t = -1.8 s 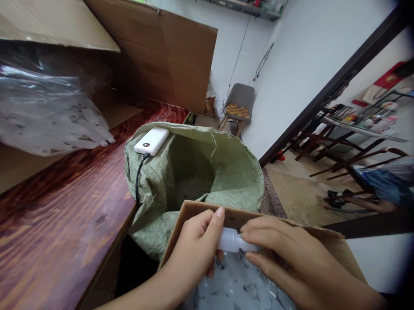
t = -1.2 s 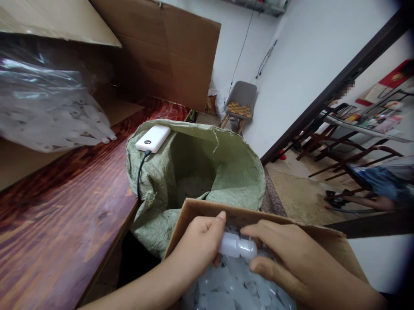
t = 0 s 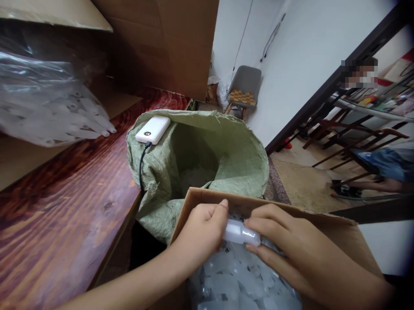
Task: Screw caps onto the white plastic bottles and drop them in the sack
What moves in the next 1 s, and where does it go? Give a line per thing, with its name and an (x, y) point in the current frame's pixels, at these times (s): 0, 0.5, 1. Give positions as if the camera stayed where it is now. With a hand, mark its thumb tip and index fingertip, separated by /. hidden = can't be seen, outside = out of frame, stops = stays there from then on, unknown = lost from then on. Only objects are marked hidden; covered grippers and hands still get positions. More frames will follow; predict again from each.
white plastic bottle with clear cap: (238, 232) (246, 241) hidden
left hand: (229, 199)/(221, 231) (232, 215)/(226, 243) (212, 266)/(219, 251)
right hand: (250, 247)/(246, 233) (250, 244)/(264, 261) outside

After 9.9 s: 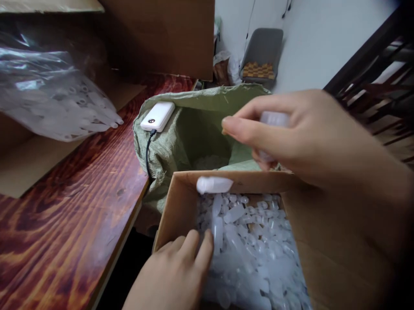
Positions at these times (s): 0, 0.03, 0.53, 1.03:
white plastic bottle with clear cap: (215, 184) (213, 196) hidden hidden
white plastic bottle: (273, 129) (268, 131) (256, 150) (253, 145)
left hand: (181, 268)/(210, 239) (183, 267)/(212, 236) (206, 258)/(226, 235) (222, 218)/(233, 209)
right hand: (227, 125)/(230, 144) (225, 123)/(230, 143) (212, 152)/(220, 170) (203, 73)/(205, 125)

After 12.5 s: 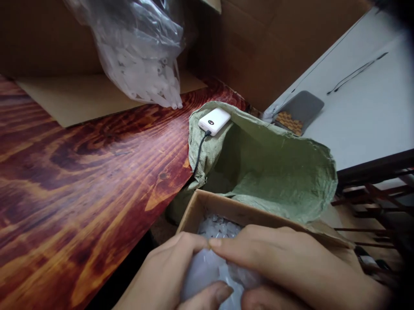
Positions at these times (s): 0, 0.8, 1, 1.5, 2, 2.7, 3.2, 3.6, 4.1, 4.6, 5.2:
white plastic bottle with clear cap: (206, 271) (205, 251) (206, 249) (207, 251) (205, 254) (202, 258) (215, 264) (268, 160) hidden hidden hidden
left hand: (224, 286)/(217, 255) (216, 264)/(204, 260) (214, 263)/(204, 255) (218, 267)/(204, 253) (213, 271)/(207, 255) (205, 265)/(201, 253) (206, 266)/(202, 226) (191, 272)/(182, 275) (178, 301)/(183, 289) outside/(188, 293) (202, 285)/(195, 274)
right hand: outside/(213, 260) (213, 247)/(222, 247) (224, 277)/(208, 247) (231, 306)/(205, 230) (204, 239)/(234, 271) (203, 238)/(223, 267) (231, 269)/(262, 271) (287, 158)/(295, 151) (256, 199)/(245, 189) (239, 223)/(267, 236) (245, 207)/(250, 214)

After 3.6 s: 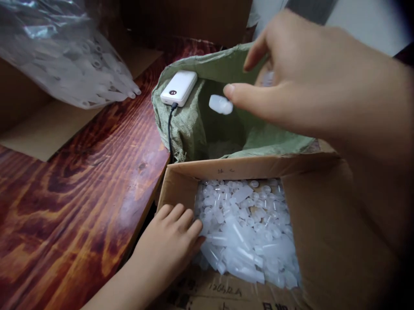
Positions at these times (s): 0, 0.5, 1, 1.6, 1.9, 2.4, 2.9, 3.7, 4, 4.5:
white plastic bottle: hidden hidden hidden hidden hidden hidden (194, 213) (202, 214) (200, 213) (209, 214)
white plastic bottle: hidden hidden hidden hidden hidden (217, 227) (209, 239) (220, 250) (219, 250) (221, 254)
clear plastic cap: hidden hidden hidden hidden hidden hidden (206, 194) (210, 196) (207, 198) (220, 202)
left hand: (199, 233)/(192, 237) (204, 255)/(208, 245) (218, 258)/(211, 248) (217, 240)/(210, 233) (227, 230)/(219, 222) (226, 226)/(222, 225) (211, 238)/(211, 234) (220, 257)/(215, 249) (223, 258)/(217, 250) (226, 260)/(215, 254)
right hand: (231, 89)/(251, 75) (209, 153)/(197, 147) (168, 183)/(216, 184) (197, 165)/(206, 170) (196, 170)/(217, 178) (211, 168)/(209, 178) (209, 203)/(212, 208) (198, 210)/(228, 204) (202, 212)/(205, 210) (202, 191)/(206, 198)

